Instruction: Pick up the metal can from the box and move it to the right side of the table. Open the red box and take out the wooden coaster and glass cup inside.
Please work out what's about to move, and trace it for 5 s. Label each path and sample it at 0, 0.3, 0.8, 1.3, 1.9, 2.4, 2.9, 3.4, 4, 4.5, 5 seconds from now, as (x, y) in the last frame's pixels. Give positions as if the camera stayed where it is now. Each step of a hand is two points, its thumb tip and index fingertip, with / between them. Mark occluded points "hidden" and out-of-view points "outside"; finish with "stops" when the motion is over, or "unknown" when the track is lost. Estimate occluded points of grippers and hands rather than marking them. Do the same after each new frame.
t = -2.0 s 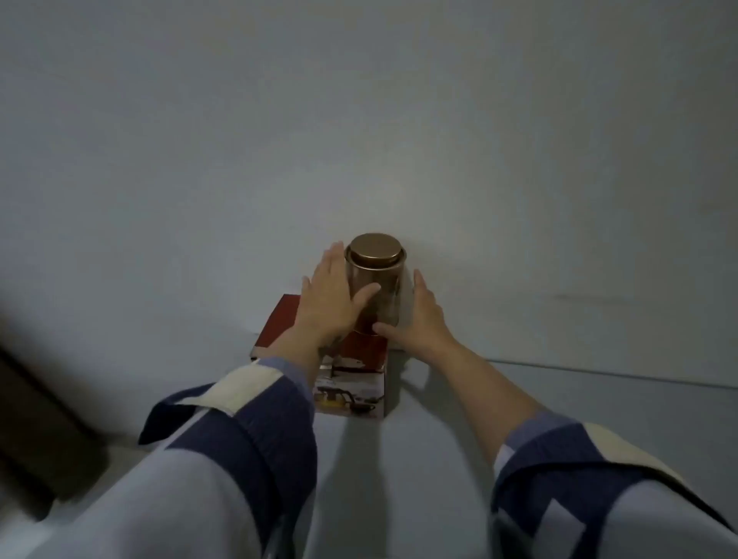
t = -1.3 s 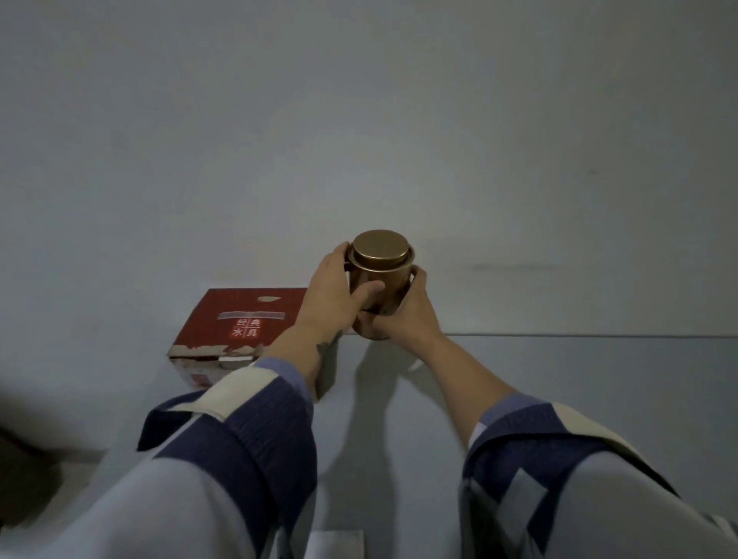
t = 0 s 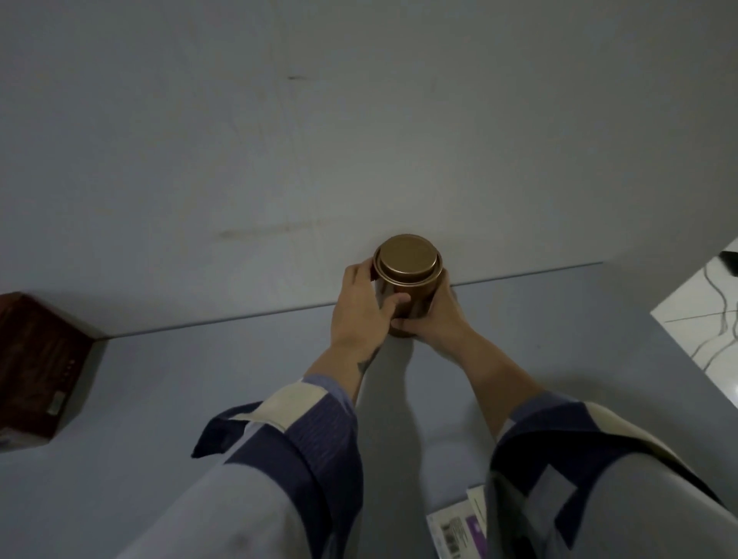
red cardboard box: (37, 369) (37, 369) (37, 369) (33, 355) (27, 376) outside (30, 370) (11, 377) (10, 386) outside outside
left hand: (405, 290)/(378, 257) (377, 321)/(345, 270) (94, 354)/(78, 304) outside outside outside outside outside outside outside outside
right hand: (392, 326)/(423, 269) (410, 358)/(453, 304) (193, 396)/(228, 339) outside outside outside outside outside outside outside outside

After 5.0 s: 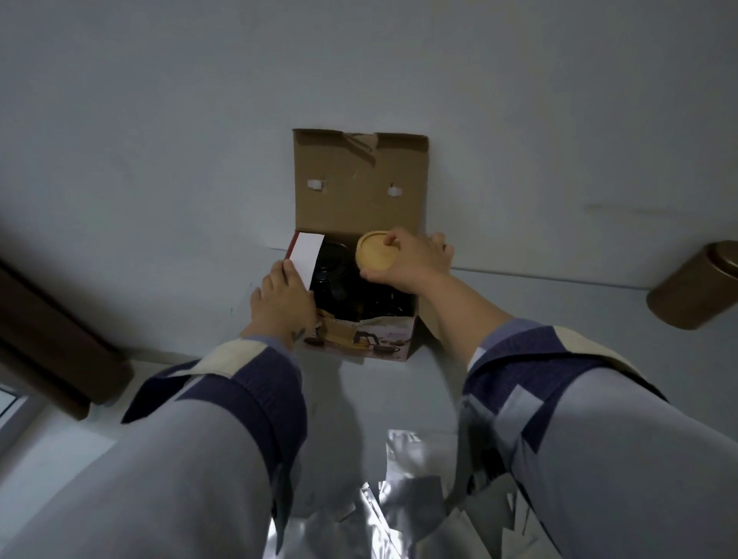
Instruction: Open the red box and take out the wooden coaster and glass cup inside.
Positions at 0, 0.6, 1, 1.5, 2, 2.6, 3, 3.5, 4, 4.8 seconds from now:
red cardboard box: (355, 282) (331, 273) (331, 273) (331, 273) (331, 273) (357, 268) (355, 269) (356, 266) stops
round wooden coaster: (377, 252) (598, 302) (615, 303) (602, 295) (616, 300) stops
round wooden coaster: hidden (316, 312) (316, 312) (316, 312) (316, 312) (311, 309) (307, 307) (303, 304) (306, 294) (506, 274)
left hand: (308, 290)/(284, 261) (546, 346)/(519, 309) (569, 395)/(533, 339) (565, 395)/(533, 341) (490, 304)/(493, 295) (293, 264)/(297, 252) (269, 271)/(276, 241) (263, 272)/(269, 236) (270, 270)/(271, 239) (482, 262)/(499, 254)
right hand: (360, 269)/(384, 242) (584, 314)/(613, 302) (603, 314)/(628, 299) (592, 312)/(611, 290) (567, 297)/(548, 285) (330, 300)/(320, 292) (313, 302)/(311, 301) (315, 297)/(309, 295) (319, 285)/(310, 286) (512, 269)/(526, 284)

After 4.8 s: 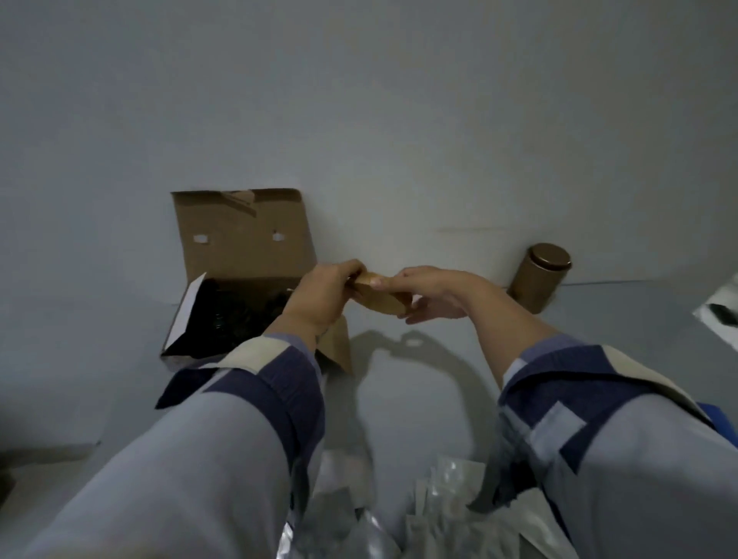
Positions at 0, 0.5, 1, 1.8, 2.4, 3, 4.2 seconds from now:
round wooden coaster: (379, 294) (437, 310) (429, 302) (435, 302) stops
glass cup with black handle: (287, 334) (287, 334) (287, 334) (287, 334) (281, 330) (290, 293) (445, 356)
left hand: (350, 288)/(364, 279) (409, 353)/(391, 318) (404, 374)/(382, 331) (366, 318)/(373, 295) (271, 347)/(232, 303) stops
right hand: (369, 289)/(387, 299) (427, 320)/(448, 310) (418, 313)/(433, 298) (402, 300)/(401, 291) (273, 346)/(300, 324) (276, 314)/(303, 273) (426, 372)/(464, 325)

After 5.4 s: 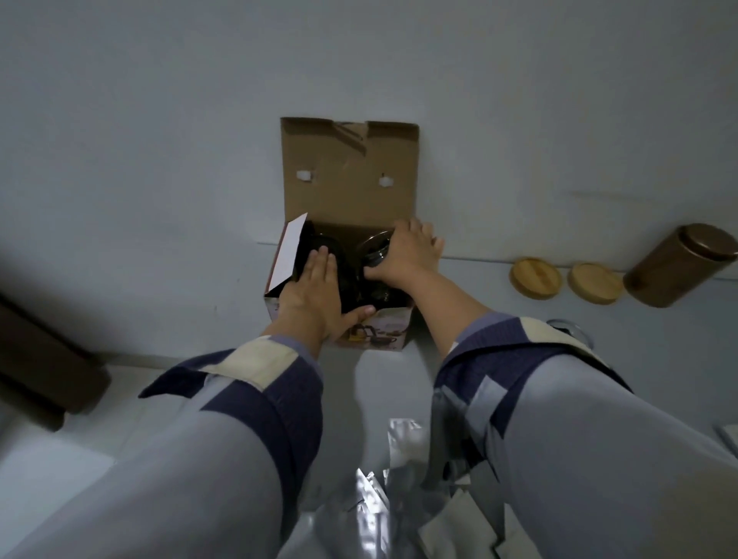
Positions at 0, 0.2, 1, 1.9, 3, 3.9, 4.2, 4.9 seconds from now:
glass cup with black handle: (377, 250) (410, 234) (575, 394) (560, 407) stops
glass cup with black handle: (384, 293) (384, 293) hidden hidden hidden (561, 279) (631, 327) (634, 345)
left hand: (372, 307)/(330, 249) (367, 297)/(329, 250) (509, 436)/(487, 392) (434, 281)/(419, 263) (323, 299)/(327, 252) (475, 315)/(475, 276) (514, 377)/(501, 338) (497, 370)/(485, 346)
right hand: (363, 269)/(395, 227) (391, 252)/(430, 213) (569, 425)/(603, 384) (482, 303)/(494, 270) (372, 296)/(382, 287) (544, 285)/(586, 260) (616, 330)/(661, 307) (621, 333)/(669, 308)

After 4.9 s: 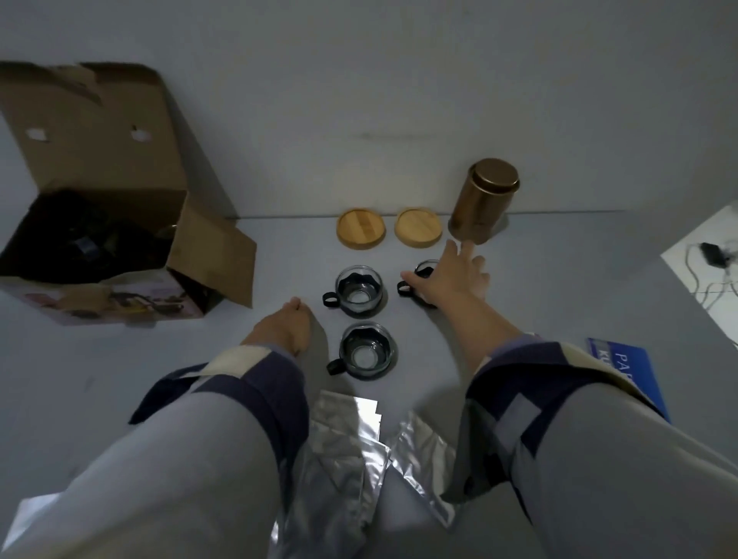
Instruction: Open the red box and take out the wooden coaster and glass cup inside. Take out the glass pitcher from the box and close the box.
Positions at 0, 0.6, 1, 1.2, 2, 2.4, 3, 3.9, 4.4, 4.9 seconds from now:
glass cup with black handle: (157, 244) (157, 244) (169, 233) (175, 226) (204, 199) (373, 261) (434, 341) (430, 342) stops
glass pitcher with black lid: (86, 236) (86, 236) (86, 236) (86, 236) (86, 236) (86, 236) (86, 236) (86, 236) (88, 235) (105, 217)
left hand: (297, 324)/(296, 302) (115, 245)/(105, 208) (108, 252)/(83, 210) (108, 256)/(84, 212) (148, 254)/(137, 207) (290, 337)/(285, 298) (315, 365)/(313, 335) (162, 272)/(161, 236) (31, 273)/(6, 229) (40, 283)/outside
right hand: (405, 273)/(452, 243) (177, 226)/(173, 205) (170, 260)/(176, 254) (163, 256)/(161, 217) (194, 232)/(212, 164) (350, 285)/(387, 228) (414, 356)/(456, 303) (236, 266)/(242, 236) (72, 272)/(108, 270) (100, 226)/(114, 240)

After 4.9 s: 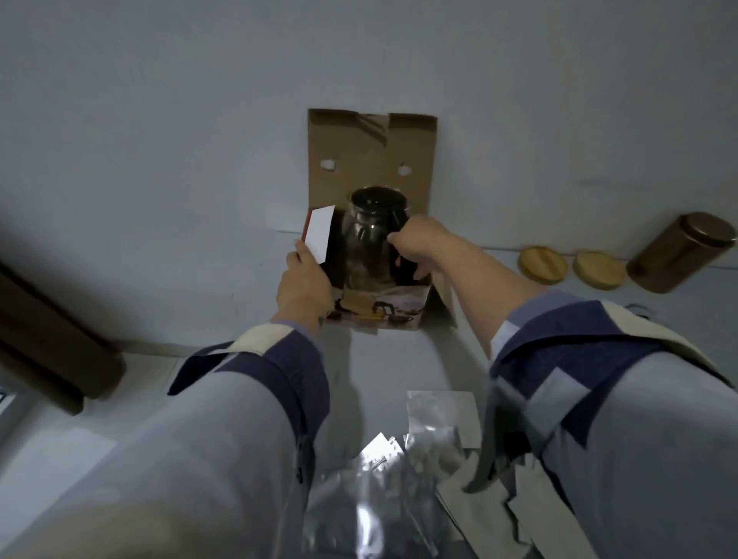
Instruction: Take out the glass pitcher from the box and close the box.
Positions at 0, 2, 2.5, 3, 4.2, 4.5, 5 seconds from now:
red cardboard box: (369, 248) (300, 267) (342, 259) (348, 256) (348, 274) stops
glass pitcher with black lid: (375, 234) (476, 257) stops
left hand: (325, 284)/(295, 240) (256, 317)/(237, 260) (285, 285)/(286, 248) (294, 274)/(296, 250) (284, 269)/(286, 239) (297, 267)/(303, 252) (288, 293)/(297, 250)

